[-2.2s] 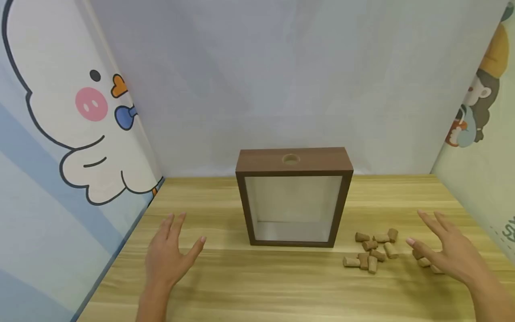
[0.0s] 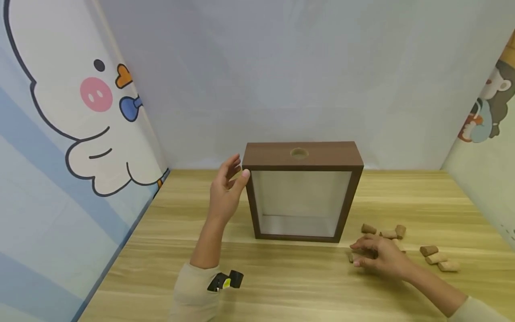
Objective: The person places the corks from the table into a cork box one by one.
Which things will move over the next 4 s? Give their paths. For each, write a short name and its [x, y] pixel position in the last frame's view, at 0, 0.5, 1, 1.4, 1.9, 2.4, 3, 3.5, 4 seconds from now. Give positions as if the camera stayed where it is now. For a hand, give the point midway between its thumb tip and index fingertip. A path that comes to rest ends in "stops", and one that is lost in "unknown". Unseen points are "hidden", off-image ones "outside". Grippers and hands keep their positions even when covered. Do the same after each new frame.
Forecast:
light tan cork: [354, 257] [353, 258] [351, 256] [343, 245] [339, 230] [341, 210] [335, 172] [326, 144] [307, 140]
left hand: [241, 163] [247, 157] [247, 157] [247, 153] [249, 153] stops
right hand: [345, 250] [344, 253] [341, 250] [334, 237] [332, 222] [331, 203] [332, 170] [323, 144] [302, 139]

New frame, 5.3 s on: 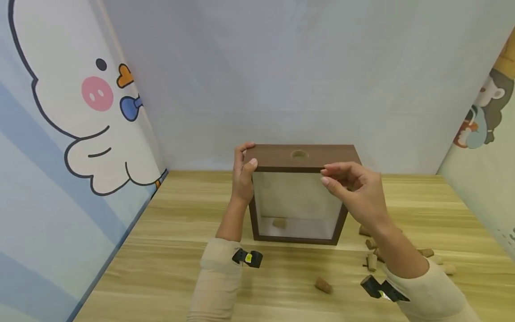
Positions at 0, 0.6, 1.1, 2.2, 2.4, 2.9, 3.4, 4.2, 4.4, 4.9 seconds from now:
brown cork: [323, 285] [323, 285] [323, 285] [323, 285] [326, 285] [329, 277] [329, 257] [329, 212] [332, 195] [322, 153]
right hand: [318, 176] [321, 212] [325, 230] [312, 271] [311, 275] [315, 267] [318, 248] [319, 208] [322, 192] [314, 153]

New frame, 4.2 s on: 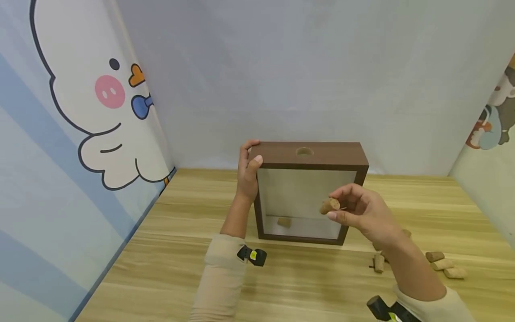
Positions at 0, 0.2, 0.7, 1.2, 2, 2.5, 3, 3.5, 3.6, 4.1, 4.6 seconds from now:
brown cork: [330, 206] [333, 189] [325, 148] [307, 144] [298, 224] stops
right hand: [322, 205] [325, 189] [318, 150] [300, 145] [324, 164] [348, 188] [364, 203] [377, 214] [381, 215] [397, 216] [399, 220]

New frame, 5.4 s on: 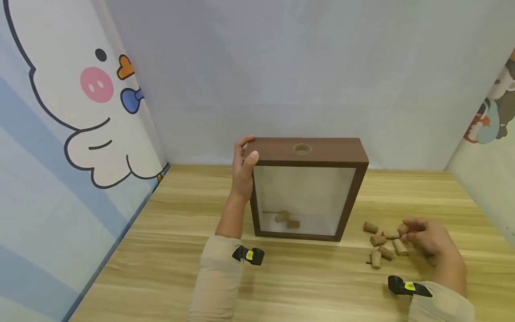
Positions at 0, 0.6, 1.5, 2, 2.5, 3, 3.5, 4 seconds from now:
brown cork: [403, 231] [401, 228] [405, 211] [404, 195] [408, 172] [386, 150] [335, 135] [312, 134]
right hand: [392, 226] [390, 222] [388, 206] [391, 196] [394, 169] [376, 148] [329, 136] [306, 133]

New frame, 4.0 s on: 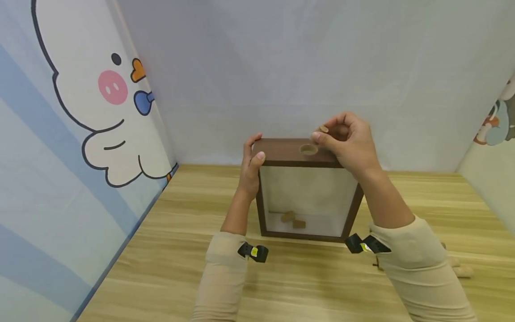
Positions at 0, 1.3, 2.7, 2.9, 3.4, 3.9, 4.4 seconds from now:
brown cork: [319, 134] [280, 226] stops
brown cork: [377, 228] [377, 228] [377, 228] [377, 228] [378, 228] [382, 216] [384, 195]
right hand: [313, 134] [343, 158] [370, 209] [368, 216] [367, 225] [370, 211] [373, 192]

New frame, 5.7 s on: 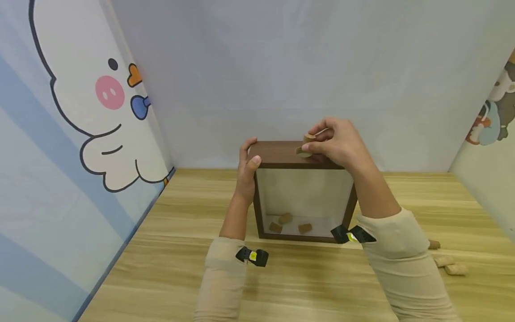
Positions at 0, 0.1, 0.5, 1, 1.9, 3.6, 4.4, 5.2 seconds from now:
brown cork: [308, 142] [308, 143] [331, 224] stops
light tan cork: [402, 244] [402, 244] [402, 244] [402, 244] [402, 244] [406, 243] [402, 218] [363, 171]
right hand: [301, 143] [301, 141] [319, 153] [356, 190] [396, 219] [393, 235] [389, 209] [354, 173]

